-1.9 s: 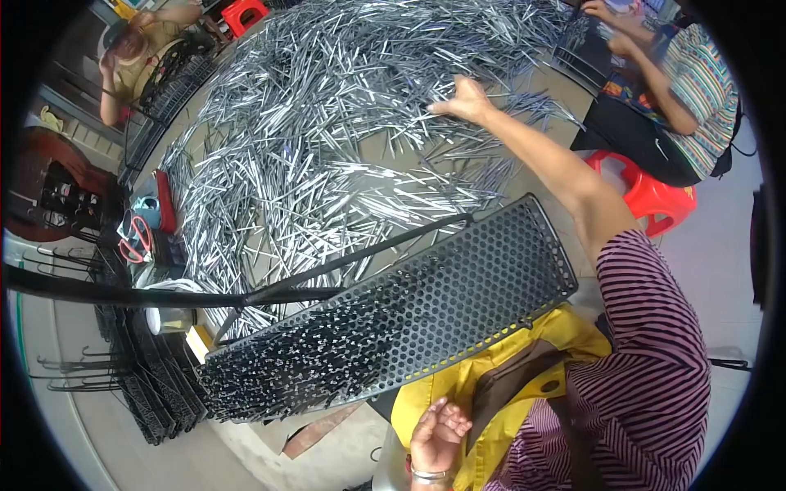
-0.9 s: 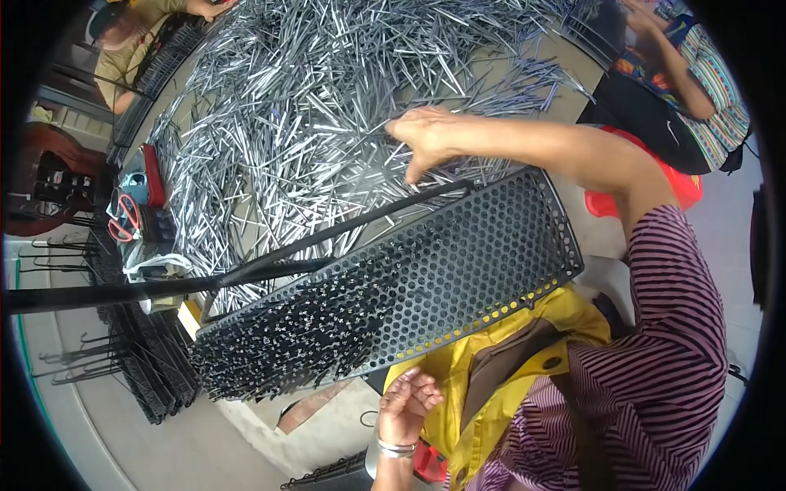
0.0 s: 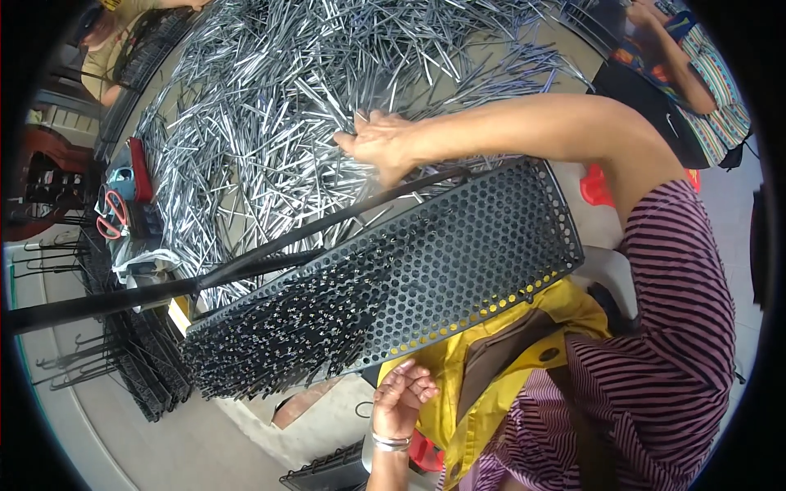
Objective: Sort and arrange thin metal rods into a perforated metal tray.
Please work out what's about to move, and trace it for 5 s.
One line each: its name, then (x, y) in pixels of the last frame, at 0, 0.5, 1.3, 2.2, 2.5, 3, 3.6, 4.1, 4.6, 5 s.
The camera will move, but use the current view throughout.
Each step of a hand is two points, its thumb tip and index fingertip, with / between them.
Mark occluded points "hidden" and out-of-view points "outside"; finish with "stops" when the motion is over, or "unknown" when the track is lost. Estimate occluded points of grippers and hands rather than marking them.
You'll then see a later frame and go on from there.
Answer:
bundle of thin metal rods: hidden hidden (358, 107) (313, 98) (228, 137) (208, 163) (111, 317) (359, 433) (455, 406) (457, 412)
left hand: (397, 378)/(411, 363) (387, 383)/(402, 366) (362, 399)/(378, 375) (134, 230)/(161, 205) (188, 122)/(230, 115) (235, 165)/(227, 148) (72, 259)/(81, 267) (391, 416)/(380, 401) (481, 415)/(473, 393) (483, 409)/(476, 393)
right hand: (386, 179)/(350, 131) (423, 120)/(353, 74) (374, 96)/(357, 91) (288, 102)/(285, 94) (195, 134)/(198, 128) (183, 134)/(214, 148) (368, 41)/(364, 44) (400, 438)/(360, 344) (419, 362)/(409, 352) (435, 390)/(425, 381)

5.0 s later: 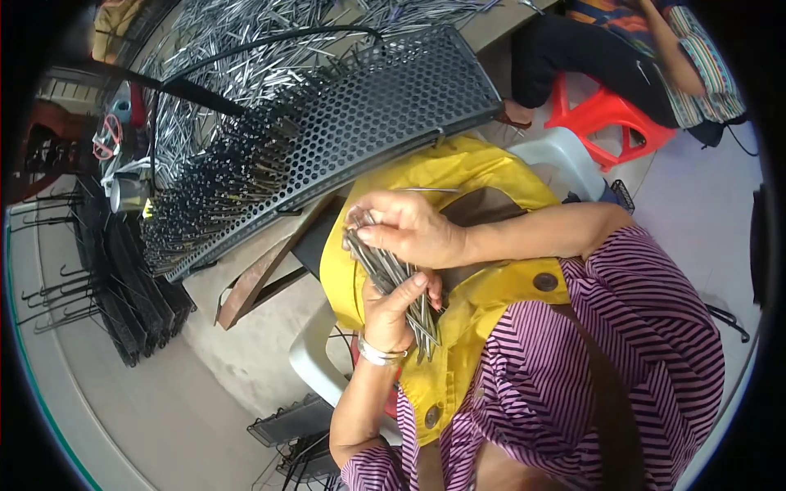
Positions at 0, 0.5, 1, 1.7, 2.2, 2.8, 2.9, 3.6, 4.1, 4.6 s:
bundle of thin metal rods: (391, 277) (387, 288) (385, 294) (358, 271) (348, 270) (357, 267) stops
thin metal rod: (430, 189) (381, 174) (366, 202) (291, 120) (264, 135) hidden hidden hidden hidden hidden
few thin metal rods: hidden hidden hidden hidden hidden (339, 186) (337, 173) (280, 127) (275, 141) (270, 138)
left hand: (425, 280)/(418, 264) (418, 289)/(401, 261) (420, 315)/(395, 267) (384, 268)/(360, 243) (374, 264)/(350, 239) (385, 264)/(363, 243) (383, 263)/(360, 243) (383, 264)/(358, 241) (382, 265)/(359, 239) (388, 272)/(363, 240)
right hand: (361, 236)/(350, 225) (396, 193)/(385, 190) (386, 215)/(384, 211) (299, 107)/(286, 91) (290, 142)/(273, 123) (336, 168)/(338, 170) (334, 148)/(332, 143) (278, 114)/(271, 104) (280, 134)/(273, 128) (271, 136)/(284, 124)

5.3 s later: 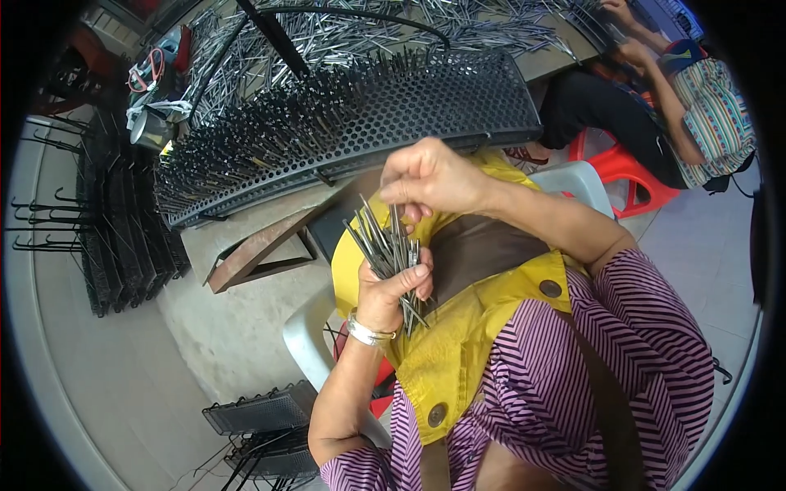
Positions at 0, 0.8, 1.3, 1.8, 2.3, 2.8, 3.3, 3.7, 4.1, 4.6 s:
few thin metal rods: (395, 218) (359, 103) (337, 105) (344, 107) hidden hidden hidden hidden hidden hidden
few thin metal rods: hidden hidden hidden hidden (377, 226) (377, 118) (363, 105) (363, 104) (351, 113) (337, 111)
right hand: (382, 197)/(387, 203) (361, 89)/(362, 88) (340, 101)/(359, 99) (367, 120)/(367, 112) (375, 223)/(377, 225) (385, 94)/(380, 92) (365, 90)/(363, 83) (366, 89)/(363, 83) (353, 99)/(350, 96) (328, 106)/(328, 97)

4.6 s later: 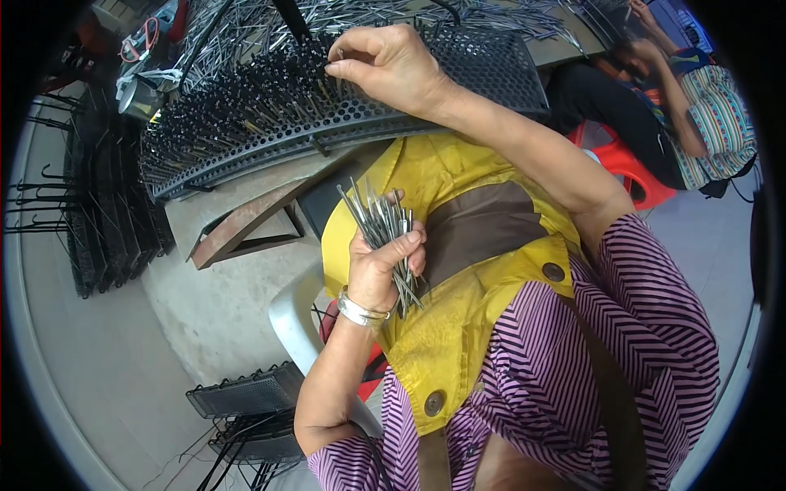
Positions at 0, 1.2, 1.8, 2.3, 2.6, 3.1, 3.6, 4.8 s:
few thin metal rods: hidden hidden hidden (380, 199) (388, 154) (348, 78) (342, 82) (326, 86)
left hand: (420, 235)/(399, 196) (421, 236)/(403, 197) (423, 239)/(404, 197) (434, 246)/(424, 209) (431, 243)/(418, 205) (428, 238)/(414, 202) stops
right hand: (331, 68)/(331, 59) (334, 84)/(333, 68) (350, 151)/(357, 138) (375, 178)/(366, 175) (386, 104)/(378, 101) (353, 57)/(349, 45) (346, 69)/(340, 57) (330, 89)/(333, 73)

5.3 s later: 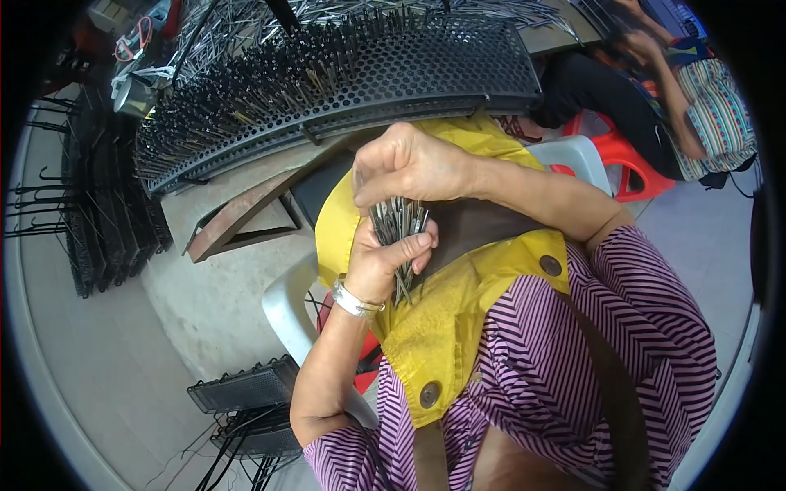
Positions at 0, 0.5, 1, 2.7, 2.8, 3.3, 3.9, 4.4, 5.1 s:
bundle of thin metal rods: (397, 233) (392, 226) (391, 228) (358, 227) (341, 224) (338, 223) (314, 235) (409, 237) (385, 224)
few thin metal rods: hidden (369, 75) (332, 85) hidden hidden hidden hidden hidden hidden
thin metal rod: hidden hidden hidden hidden hidden hidden hidden (427, 99) (402, 30)
left hand: (429, 238)/(426, 218) (418, 224)/(391, 179) (416, 225)/(393, 183) (362, 196)/(371, 191) (335, 191)/(347, 184) (331, 191)/(336, 186) (290, 205)/(297, 198) (437, 233)/(434, 219) (399, 211)/(401, 207)
right hand: (362, 204)/(360, 198) (376, 47)/(371, 50) (337, 74)/(336, 62) (378, 175)/(378, 173) (379, 198)/(382, 202) (387, 270)/(384, 258) (383, 261)/(386, 248) (443, 106)/(420, 102) (411, 5)/(406, 11)

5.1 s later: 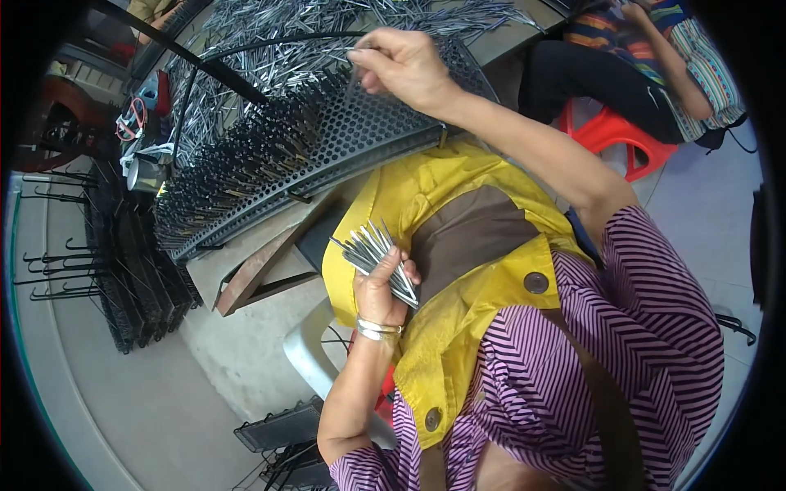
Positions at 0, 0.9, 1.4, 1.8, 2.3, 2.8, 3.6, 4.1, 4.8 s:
bundle of thin metal rods: (382, 263) (372, 259) (382, 264) (383, 262) (379, 265) (375, 266) (389, 266) (387, 267) (401, 270)
few thin metal rods: hidden hidden (360, 95) (303, 78) (280, 86) hidden hidden hidden hidden
few thin metal rods: hidden hidden hidden hidden hidden hidden (332, 60) (316, 89) hidden
left hand: (393, 249)/(395, 244) (389, 246)/(390, 244) (395, 250)/(397, 245) (399, 252)/(397, 242) (400, 254)/(393, 247) (393, 253)/(387, 246) (408, 257)/(405, 244) (411, 258)/(405, 246) (421, 258)/(427, 248)
right hand: (351, 55)/(350, 61) (340, 168)/(364, 158) (358, 79)/(356, 76) (304, 79)/(303, 67) (287, 93)/(283, 84) (361, 191)/(361, 186) (330, 39)/(330, 36) (329, 88)/(321, 80) (397, 245)/(393, 245)

